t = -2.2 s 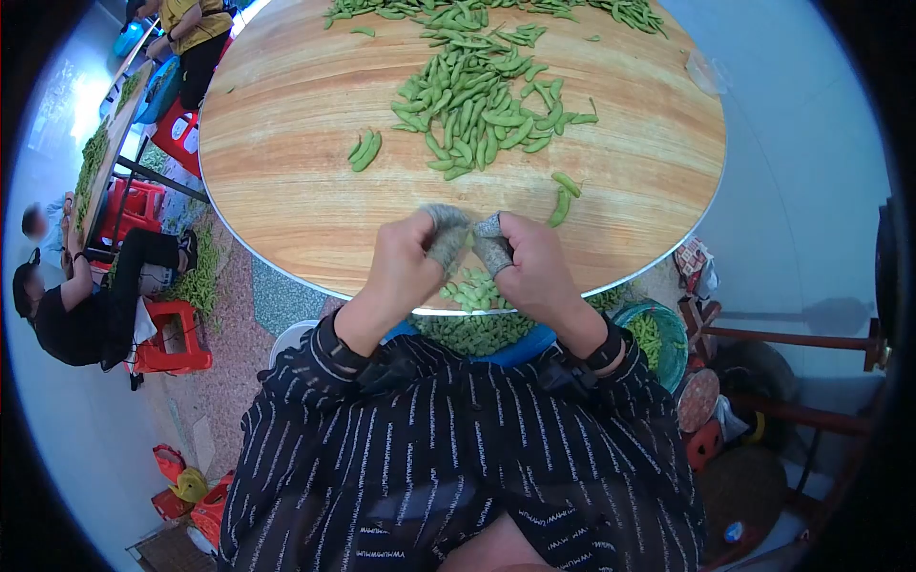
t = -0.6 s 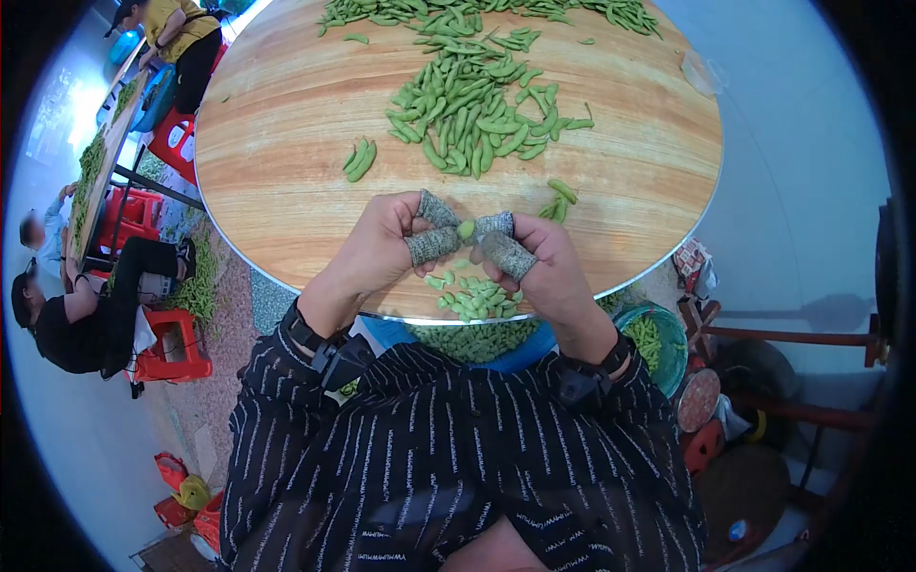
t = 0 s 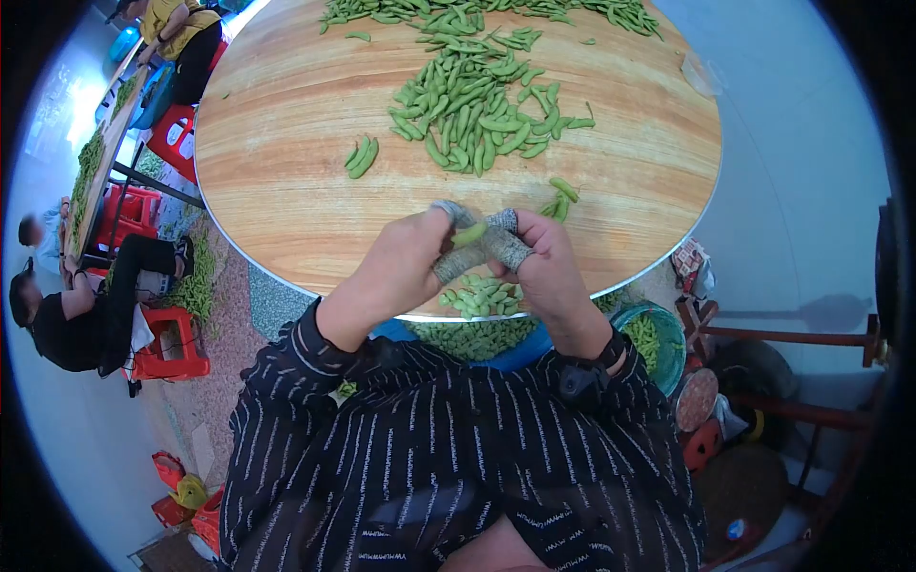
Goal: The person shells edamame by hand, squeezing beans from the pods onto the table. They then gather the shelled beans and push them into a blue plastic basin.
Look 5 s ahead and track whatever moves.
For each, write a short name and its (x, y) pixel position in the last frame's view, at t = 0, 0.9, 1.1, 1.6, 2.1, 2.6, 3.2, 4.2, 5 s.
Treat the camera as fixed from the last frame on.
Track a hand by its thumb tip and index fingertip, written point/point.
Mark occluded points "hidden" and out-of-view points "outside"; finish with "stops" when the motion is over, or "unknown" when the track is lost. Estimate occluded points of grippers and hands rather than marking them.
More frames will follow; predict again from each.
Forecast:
green edamame pod: (469, 235) (454, 222) (464, 220) (465, 244) (463, 247) (531, 198) (576, 144) stops
green edamame pod: hidden hidden hidden hidden hidden hidden (472, 246) (492, 248) (479, 253)
left hand: (468, 255)/(460, 231) (444, 218)/(451, 215) (454, 222)/(459, 215) (452, 270)/(452, 246) (457, 258)/(452, 235) (463, 243)/(457, 221) (452, 248)/(455, 233) (479, 267)/(490, 255) (457, 276)/(469, 240)
right hand: (492, 245)/(481, 237) (493, 240)/(483, 218) (482, 252)/(467, 230) (491, 267)/(486, 253) (493, 261)/(484, 245) (547, 210)/(534, 204) (526, 246)/(522, 225) (499, 261)/(494, 261) (484, 266)/(478, 254)

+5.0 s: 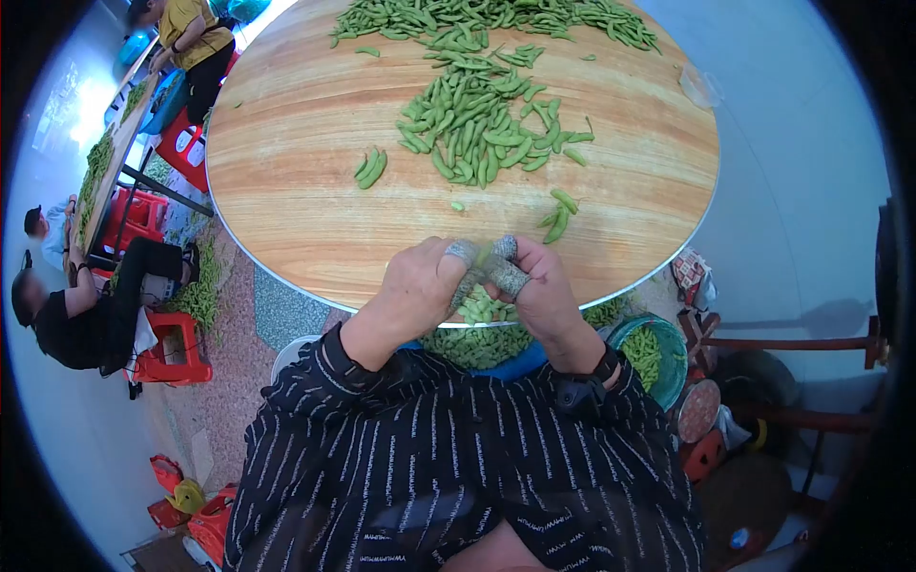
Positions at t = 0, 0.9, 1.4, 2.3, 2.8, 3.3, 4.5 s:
green edamame pod: (482, 259) (463, 264) (475, 256) (546, 210) (579, 188) stops
long green edamame pod: (368, 164) (368, 164) (368, 164) (368, 164) (368, 164) (370, 162) (480, 229)
bunch of empty edamame husks: (558, 214) (558, 214) (558, 214) (590, 216) (605, 218) stops
left hand: (461, 281)/(473, 247) (455, 261)/(456, 254) (466, 262)/(469, 253) (437, 223)/(450, 214) (404, 203)/(404, 180) (366, 188)/(361, 175) (462, 262)/(455, 236)
right hand: (487, 271)/(481, 259) (487, 276)/(473, 263) (484, 265)/(474, 253) (546, 215)/(536, 201) (628, 218)/(622, 199) (560, 226)/(555, 206) (492, 253)/(479, 239)

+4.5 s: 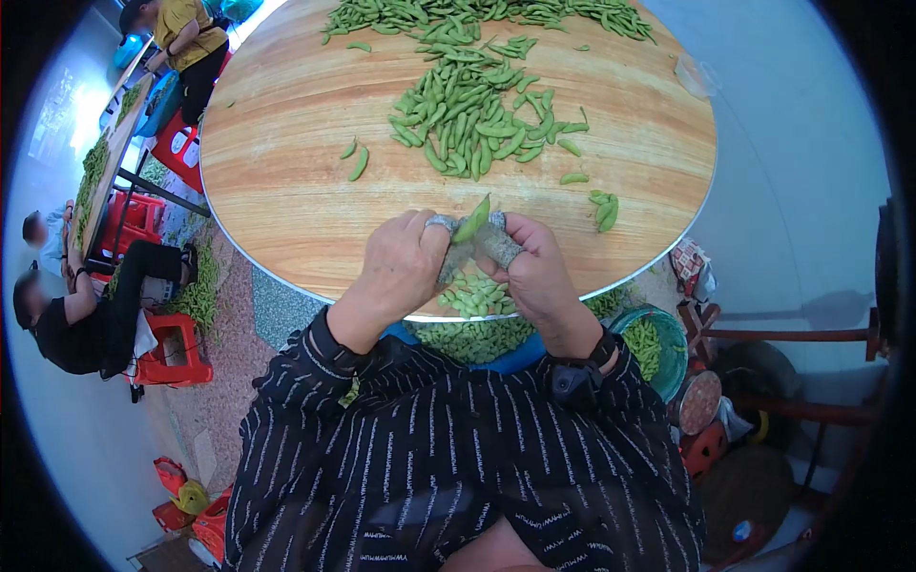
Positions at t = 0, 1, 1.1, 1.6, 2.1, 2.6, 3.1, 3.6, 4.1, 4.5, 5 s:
long green edamame pod: (472, 222) (472, 234) (468, 239) (465, 242) (471, 234) (495, 232) (511, 218) (503, 242) (500, 245) (498, 246) (497, 228)
left hand: (455, 255)/(447, 229) (461, 232)/(465, 240) (460, 233)/(463, 233) (463, 244)/(464, 230) (457, 241)/(469, 219) (436, 225)/(449, 207) (507, 239)/(493, 222) (494, 259)/(489, 234) (478, 260)/(481, 241) (472, 250)/(479, 239) (476, 240)/(477, 225)
right hand: (485, 245)/(472, 232) (480, 260)/(474, 255) (481, 263)/(475, 254) (487, 265)/(481, 252) (491, 256)/(487, 241) (517, 218)/(509, 214) (531, 213)/(525, 205) (524, 244)/(514, 238) (503, 264)/(492, 245) (502, 260)/(493, 251) (508, 239)/(499, 225)

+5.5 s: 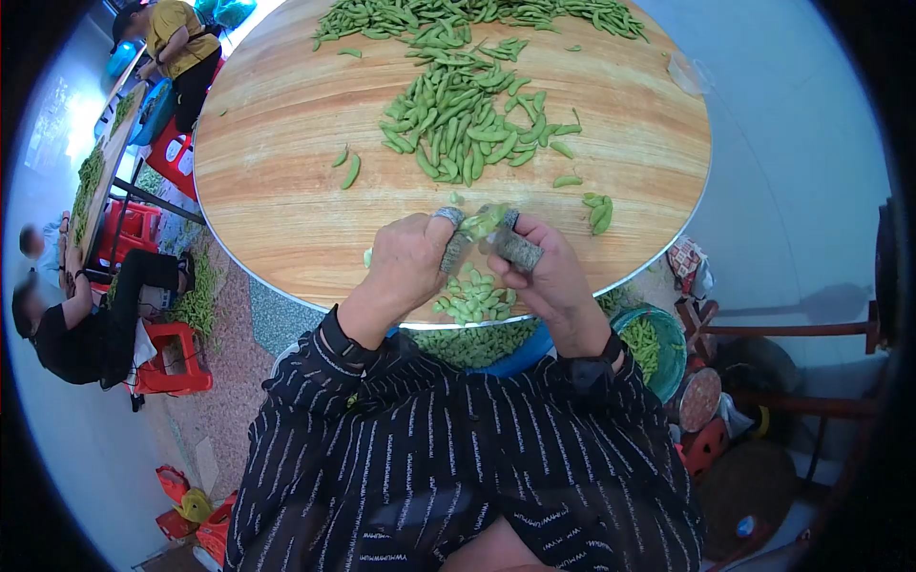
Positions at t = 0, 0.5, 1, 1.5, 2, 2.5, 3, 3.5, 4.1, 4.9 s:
long green edamame pod: (485, 222) (493, 233) (485, 236) (483, 237) (530, 211) (568, 198) stops
curved green edamame pod: (352, 172) (352, 172) (352, 172) (352, 172) (352, 172) (352, 172) (352, 172) (352, 172) (354, 187) (356, 206)
left hand: (455, 247)/(451, 223) (470, 261)/(466, 247) (478, 260)/(467, 236) (474, 248)/(467, 245) (443, 239)/(459, 223) (450, 228)/(454, 204) (440, 226)/(446, 196) (403, 205)/(408, 175) (394, 175)/(392, 152) (354, 225)/(338, 222)
right hand: (497, 240)/(485, 226) (491, 249)/(482, 233) (480, 251)/(473, 234) (479, 255)/(470, 243) (528, 227)/(525, 212) (529, 235)/(528, 213) (476, 257)/(465, 233) (481, 253)/(475, 228) (592, 217)/(588, 202) (522, 242)/(517, 225)

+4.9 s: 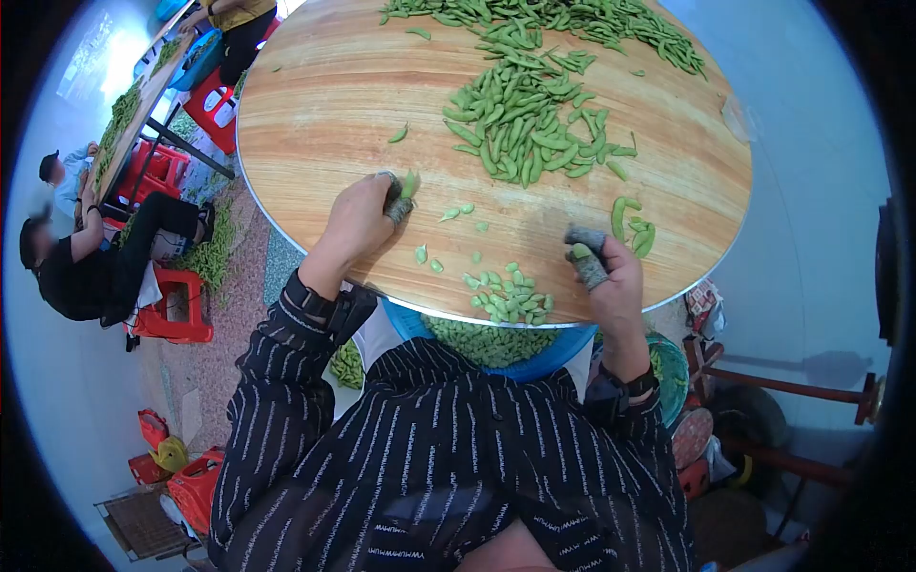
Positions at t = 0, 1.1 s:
curved green edamame pod: (409, 186) (514, 239)
left hand: (406, 205)/(389, 198) (477, 286)/(492, 240)
right hand: (572, 253)/(570, 235) (520, 269)/(512, 254)

